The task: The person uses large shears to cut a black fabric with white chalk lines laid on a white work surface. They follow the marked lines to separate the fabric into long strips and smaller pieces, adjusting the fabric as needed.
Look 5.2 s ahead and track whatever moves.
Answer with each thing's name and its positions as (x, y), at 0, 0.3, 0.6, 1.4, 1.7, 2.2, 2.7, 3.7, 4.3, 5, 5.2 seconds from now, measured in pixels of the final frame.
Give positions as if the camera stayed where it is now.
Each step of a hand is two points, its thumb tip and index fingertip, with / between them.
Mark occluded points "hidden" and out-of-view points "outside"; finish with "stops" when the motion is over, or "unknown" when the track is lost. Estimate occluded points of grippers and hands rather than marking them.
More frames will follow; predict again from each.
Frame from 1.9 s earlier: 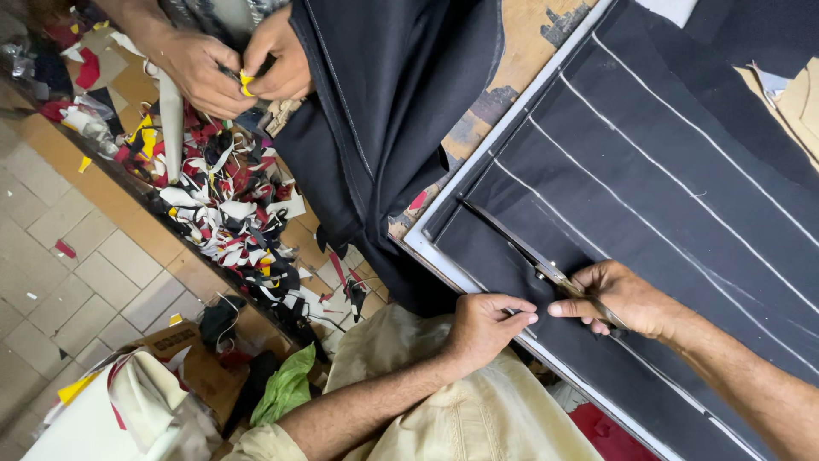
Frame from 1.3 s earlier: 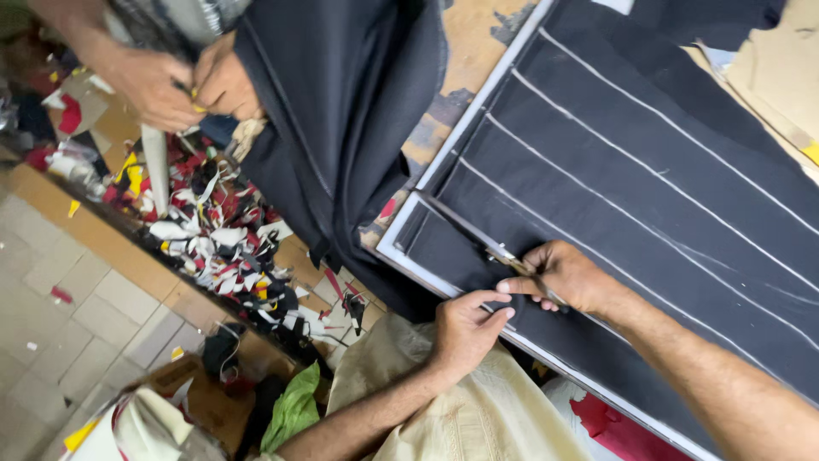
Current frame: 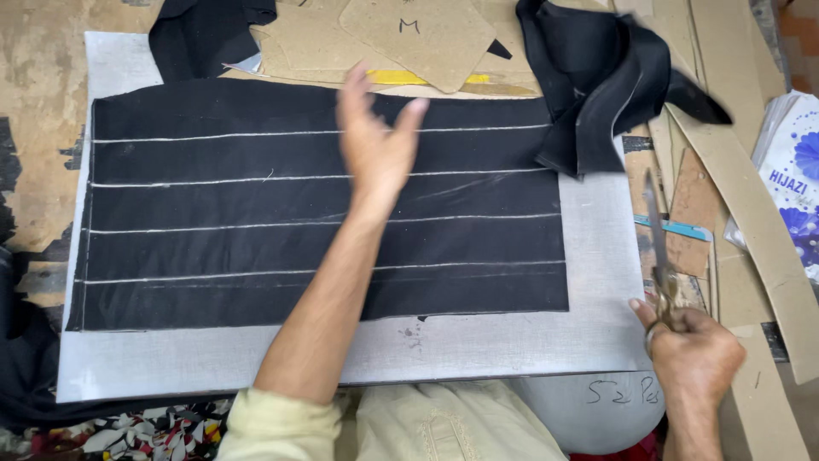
large brass-handled shears: (663, 275) (633, 197) (622, 196) (622, 196) (624, 196) (646, 225) (698, 316) (620, 296) (587, 298) (555, 295) (532, 293)
black fabric panel with chalk lines: (320, 205) (320, 205) (344, 206) (318, 254) (321, 274) stops
left hand: (419, 112)/(361, 73) (109, 326)/(63, 344) (91, 283)/(82, 280) (76, 344)/(54, 342) (316, 325)/(306, 310) (560, 375)/(543, 333) (560, 350)/(555, 328) (571, 355)/(565, 330) (574, 359)/(571, 332) (571, 361)/(573, 339) (571, 363)/(576, 340)
right hand: (642, 310)/(666, 336) (618, 241)/(635, 245) (552, 260)/(573, 257) (567, 302)/(581, 304) (598, 249)/(626, 241) (656, 261)/(655, 259) (740, 356)/(750, 338) (656, 327)/(680, 312) (619, 330)/(649, 314) (580, 325)/(604, 316) (558, 318)/(585, 308)

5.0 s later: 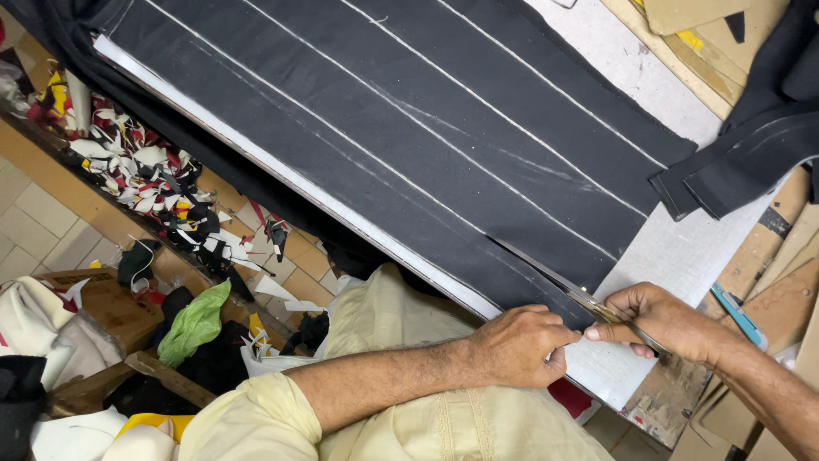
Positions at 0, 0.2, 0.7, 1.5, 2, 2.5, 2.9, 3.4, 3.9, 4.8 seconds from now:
large brass-handled shears: (580, 296) (561, 279) (530, 261) (493, 233) (494, 234) (492, 237) (462, 214) (443, 204) (440, 199) (383, 157)
long black fabric strip: (352, 192) (352, 192) (352, 192) (352, 192) (352, 192) (352, 192) (352, 192) (352, 192) (352, 192) (364, 181)
left hand: (559, 353)/(574, 339) (560, 354)/(578, 340) (554, 356)/(572, 344) (521, 344)/(522, 325) (382, 222)/(370, 181) (394, 226)/(404, 222) (389, 224)/(399, 221) (389, 226)/(399, 225) (328, 177)/(329, 155) (329, 180)/(338, 176)
right hand: (584, 334)/(609, 342) (569, 315)/(600, 323) (539, 292)/(569, 303) (507, 274)/(533, 277) (507, 273)/(539, 276) (503, 275)/(532, 279) (473, 252)/(502, 259) (454, 243)/(486, 248) (451, 236)/(483, 242) (397, 200)/(424, 206)

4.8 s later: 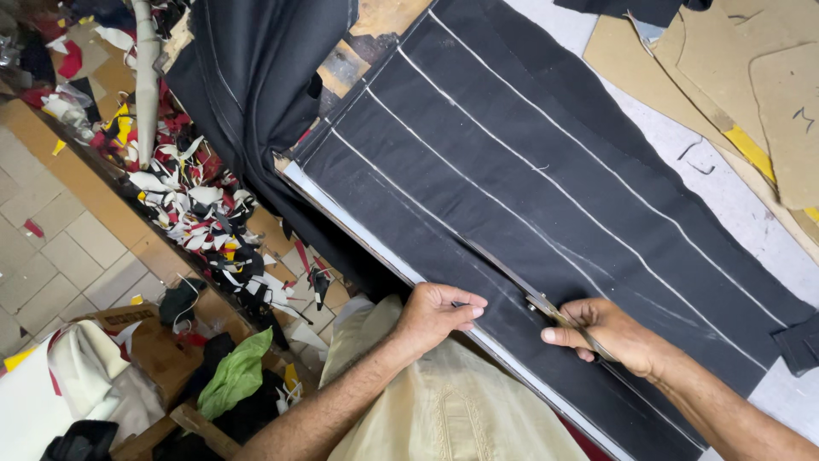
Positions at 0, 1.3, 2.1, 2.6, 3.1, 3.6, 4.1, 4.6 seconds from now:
large brass-handled shears: (539, 301) (251, 171) (227, 129) (109, 65) (84, 16) (111, 7) (284, 60) outside
long black fabric strip: (493, 301) (489, 286) (475, 272) (475, 272) (475, 272) (451, 261) (437, 258) (560, 389)
left hand: (479, 311)/(483, 304) (484, 309)/(489, 303) (393, 224)/(390, 203) (392, 229)/(384, 193) (392, 232)/(388, 200) (391, 236)/(388, 207) (386, 231)/(381, 203) (522, 348)/(532, 296)
right hand: (545, 338)/(570, 347) (497, 280)/(522, 289) (466, 253)/(486, 267) (443, 239)/(464, 252) (422, 220)/(443, 230) (407, 212)/(427, 220) (423, 233)/(464, 242) (704, 436)/(723, 457)

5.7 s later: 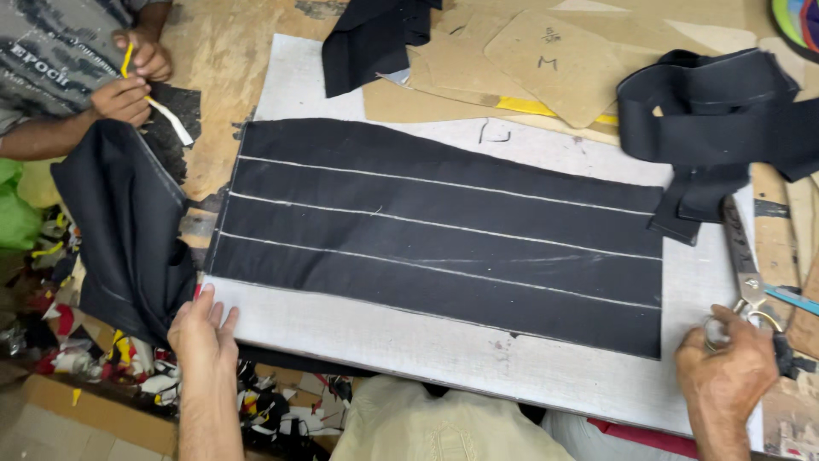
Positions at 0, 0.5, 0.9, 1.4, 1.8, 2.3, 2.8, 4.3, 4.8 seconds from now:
large brass-handled shears: (749, 284) (627, 288) (627, 288) (627, 288) (675, 321) (735, 356) outside outside (799, 455)
black fabric panel with chalk lines: (442, 237) (445, 239) (439, 258) (420, 269) stops
left hand: (208, 288)/(207, 290) (233, 247)/(207, 243) (201, 271)/(183, 261) (326, 279)/(269, 249) (332, 202)/(294, 163) (394, 262)/(376, 236) (681, 420)/(647, 376) (670, 385)/(668, 371) (678, 390)/(673, 375)
right hand: (699, 333)/(723, 321) (649, 319)/(663, 322) (689, 331)/(700, 327) (706, 319)/(727, 314) (721, 314)/(742, 310) (744, 358)/(759, 355) outside (769, 388)/(800, 382) (735, 385)/(778, 376)

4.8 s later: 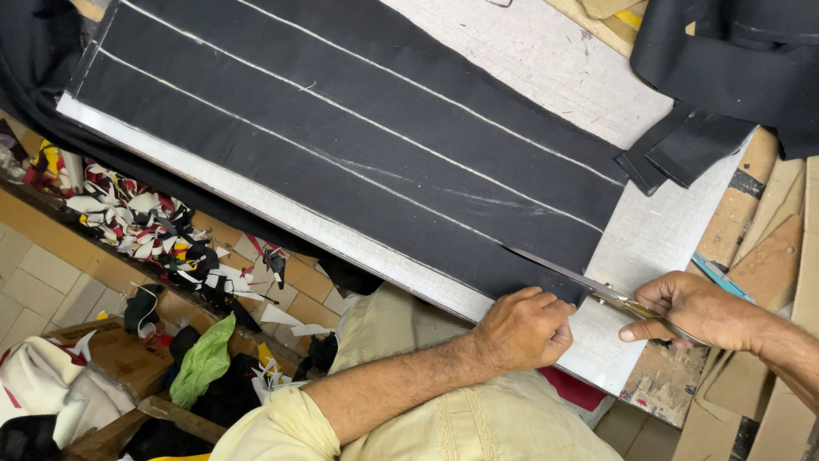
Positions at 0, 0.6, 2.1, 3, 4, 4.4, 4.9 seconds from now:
large brass-handled shears: (604, 293) (580, 278) (530, 246) (473, 219) (422, 194) (382, 171) (352, 158)
long black fabric strip: (320, 190) (320, 190) (320, 190) (329, 192) (307, 188) (321, 182) (311, 175)
left hand: (563, 323)/(565, 310) (562, 326)/(568, 315) (441, 264)/(403, 217) (429, 251)/(433, 246) (316, 189)/(299, 163) (316, 193)/(319, 183) (321, 195)/(323, 186)
right hand: (618, 336)/(659, 338) (588, 317)/(625, 320) (541, 281)/(572, 280) (479, 246)/(504, 251) (429, 227)/(457, 225) (387, 202)/(414, 205) (355, 191)/(386, 186)

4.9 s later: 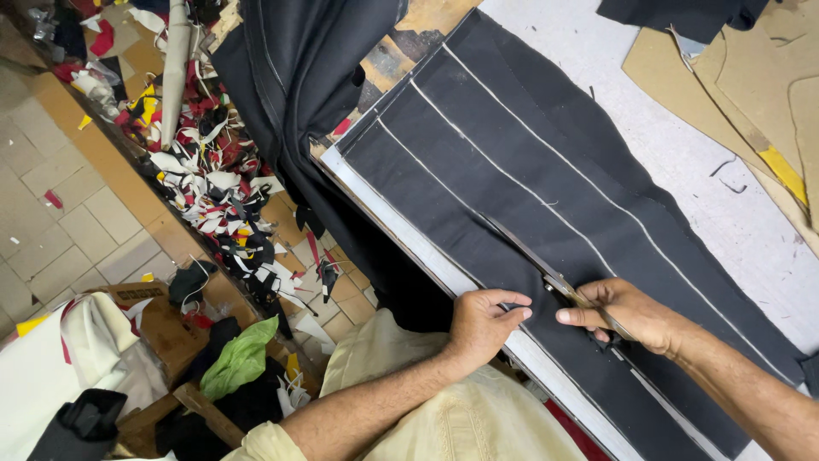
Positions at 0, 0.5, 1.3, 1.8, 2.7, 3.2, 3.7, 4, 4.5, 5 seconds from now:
large brass-handled shears: (555, 282) (532, 257) (503, 221) (472, 197) (446, 174) (505, 238) outside outside outside outside
black fabric panel with chalk lines: (563, 205) (563, 205) (563, 205) (563, 205) (563, 205) (563, 205) (563, 205) (563, 205) (575, 236) (535, 260)
long black fabric strip: (518, 288) (518, 289) (515, 273) (505, 270) (504, 264) (493, 299) outside outside stops
left hand: (527, 313)/(527, 303) (527, 314)/(528, 305) (529, 315)/(530, 308) (527, 317)/(529, 310) (528, 320)/(529, 312) (524, 322)/(523, 318) outside (750, 206)/(732, 156) (423, 104)/(410, 94) (375, 128)/(365, 102)
right hand: (557, 318)/(591, 325) (536, 291)/(565, 304) (510, 253)/(534, 262) (479, 226)/(499, 241) (450, 206)/(470, 215) (502, 277)/(544, 293) outside outside (738, 422)/(763, 427) (717, 454)/(717, 451)

